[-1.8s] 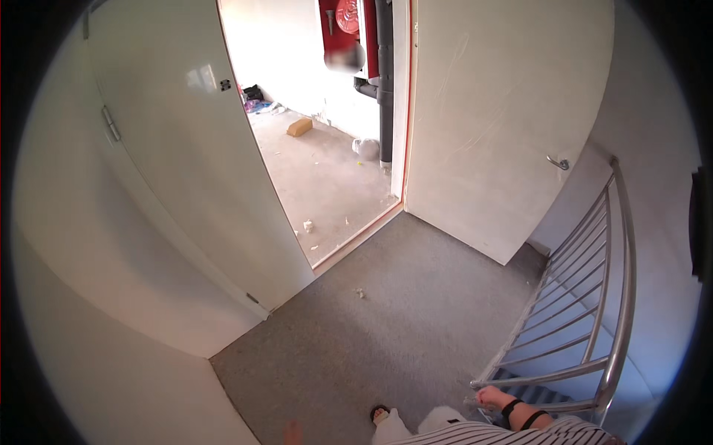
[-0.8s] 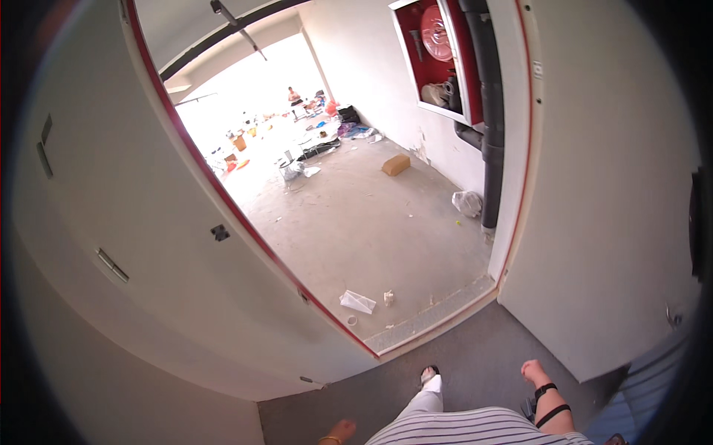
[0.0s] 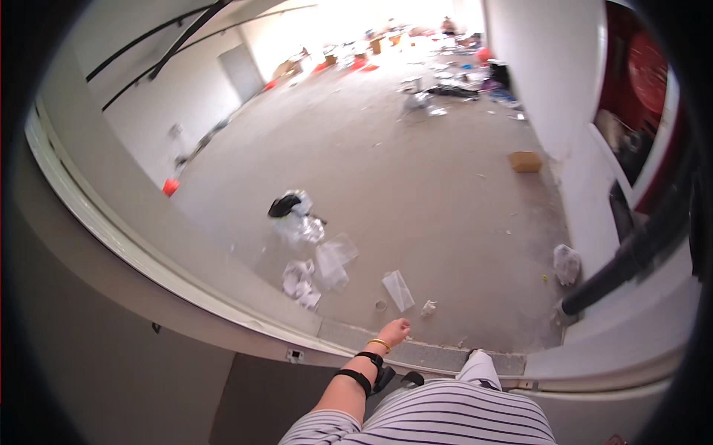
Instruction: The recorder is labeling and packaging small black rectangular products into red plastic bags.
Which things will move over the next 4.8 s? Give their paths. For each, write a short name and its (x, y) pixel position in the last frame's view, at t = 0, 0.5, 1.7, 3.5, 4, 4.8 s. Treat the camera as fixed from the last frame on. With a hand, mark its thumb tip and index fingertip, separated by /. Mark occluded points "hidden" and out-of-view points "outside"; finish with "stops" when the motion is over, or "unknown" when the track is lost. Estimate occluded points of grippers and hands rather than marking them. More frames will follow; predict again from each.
left hand: (406, 331)/(405, 327) (382, 391)/(378, 393) (410, 178)/(406, 179) (323, 136)/(323, 138) (300, 149)/(298, 152) (310, 166)/(310, 168)
right hand: (516, 409)/(513, 412) (554, 325)/(553, 326) (520, 226)/(521, 230) (369, 126)/(371, 128) (296, 109)/(298, 109) (299, 128)/(300, 129)

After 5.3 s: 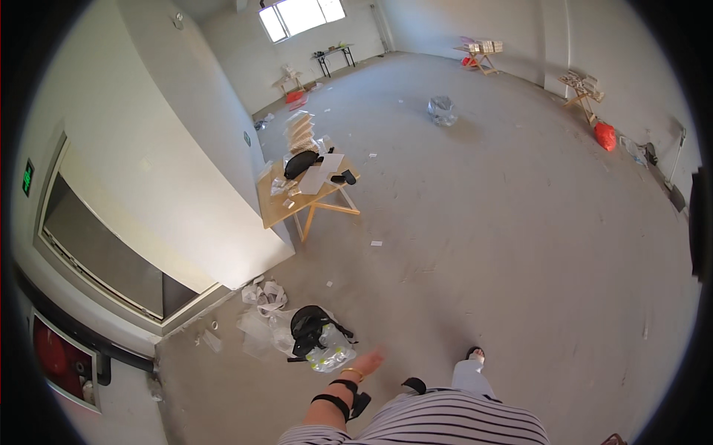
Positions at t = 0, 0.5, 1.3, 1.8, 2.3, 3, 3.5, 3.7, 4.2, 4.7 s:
rolled black strap bundle: (338, 179) (338, 179) (338, 179) (338, 179) (338, 179) (333, 189) (325, 192) stops
left hand: (381, 361)/(381, 360) (398, 344)/(395, 343) (367, 226)/(367, 230) (345, 226)/(344, 234) (324, 188)/(326, 193) (343, 188)/(343, 182) (331, 187)/(331, 184) (342, 189)/(340, 188) (354, 192)/(352, 200) (353, 191)/(354, 197)
right hand: (515, 419)/(513, 422) (541, 289)/(539, 292) (485, 214)/(485, 216) (402, 160)/(403, 163) (358, 171)/(357, 174) (360, 182)/(360, 186) (359, 178)/(358, 181) (354, 177)/(353, 179) (350, 178)/(347, 177) (333, 165)/(334, 161)

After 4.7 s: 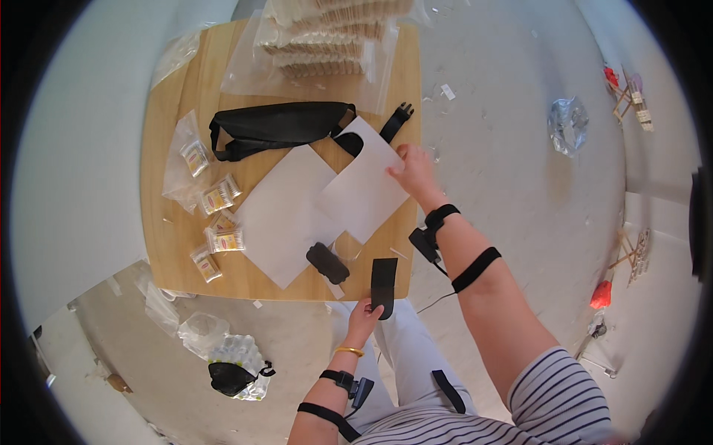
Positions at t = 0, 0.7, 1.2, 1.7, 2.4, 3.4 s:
printed label sheet: (365, 181) (365, 255) (330, 220) (318, 212) stops
left hand: (383, 305)/(376, 300) (352, 279)/(363, 257) (325, 259)/(334, 246) (369, 315)/(362, 306) (381, 292)/(382, 291) (361, 297)/(359, 302)
right hand: (392, 167)/(402, 150) (410, 287)/(391, 277) (432, 277)/(431, 252) (410, 278)/(406, 270) (398, 295)/(393, 290) (398, 285)/(393, 287)

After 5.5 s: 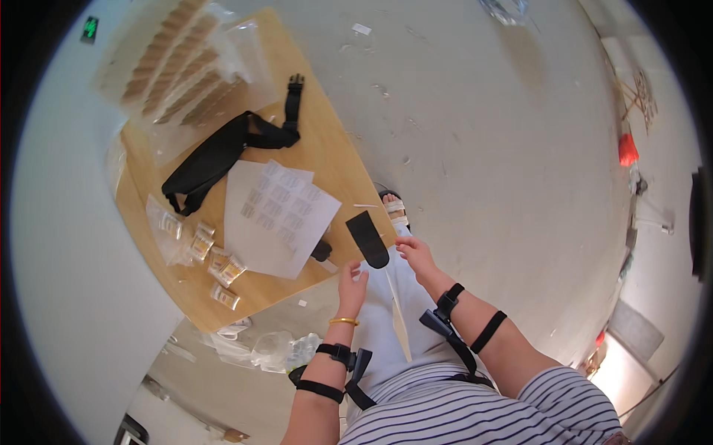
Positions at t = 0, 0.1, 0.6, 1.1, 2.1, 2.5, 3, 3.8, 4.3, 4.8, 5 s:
left hand: (366, 273)/(359, 264) (368, 263)/(359, 254) (365, 253)/(361, 254) (353, 249)/(357, 250) (347, 254)/(356, 252) (350, 253)/(358, 251) (356, 252)/(361, 254) (357, 245)/(361, 244) (368, 249)/(365, 244) (355, 258)/(331, 252) (346, 261)/(317, 253)
right hand: (399, 245)/(394, 239) (395, 247)/(391, 240) (374, 253)/(371, 250) (372, 237)/(368, 237) (370, 237)/(369, 241) (373, 236)/(372, 239) (362, 242)/(364, 251) (376, 243)/(380, 251) (359, 249)/(350, 241) (363, 239)/(361, 235) (361, 237)/(361, 234)

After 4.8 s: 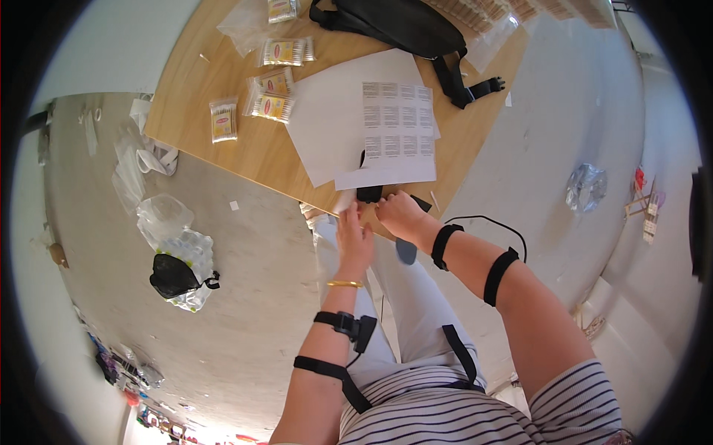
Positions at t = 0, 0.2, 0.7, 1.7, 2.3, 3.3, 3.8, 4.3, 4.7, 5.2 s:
rolled black strap bundle: (369, 191) (369, 191) (369, 191) (369, 191) (358, 138) (365, 135) stops
strip of clear tape: hidden (379, 212) (378, 209) (375, 217) (363, 211) (360, 211) (366, 208) (374, 205) (369, 212) (371, 197)
left hand: (370, 225)/(357, 198) (359, 220)/(348, 187) (357, 221)/(348, 189) (374, 219)/(375, 220) (359, 187)/(345, 174) (345, 209)/(340, 179) (347, 211)/(337, 184) (348, 212)/(342, 184) (345, 209)/(340, 183) (349, 209)/(332, 177)

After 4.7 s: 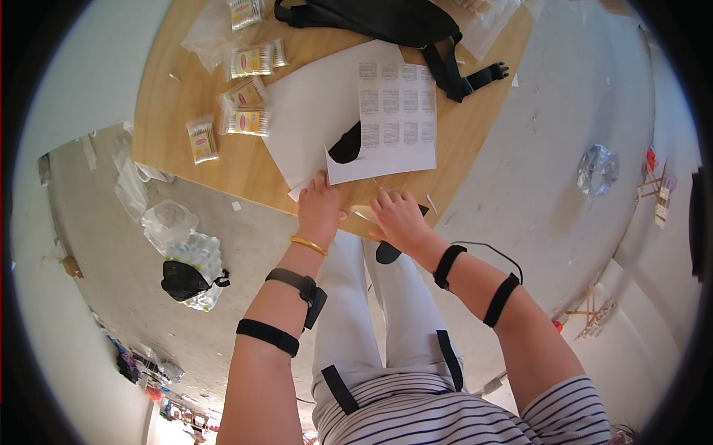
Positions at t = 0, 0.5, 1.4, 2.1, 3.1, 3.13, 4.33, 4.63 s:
strip of clear tape: (363, 216) (364, 201) (350, 210) (339, 196) (342, 190) (342, 191) (459, 258) (450, 254)
left hand: (339, 214)/(332, 187) (343, 214)/(323, 183) (340, 213)/(322, 179) (335, 212)/(317, 182) (338, 212)/(321, 184) (338, 212)/(321, 184) (325, 212)/(307, 177) (319, 212)/(301, 176)
right hand: (373, 224)/(379, 207) (381, 210)/(386, 209) (351, 203)/(362, 188) (351, 198)/(352, 189) (360, 193)/(362, 192) (360, 193)/(362, 192) (476, 264)/(473, 274) (465, 272)/(457, 277)

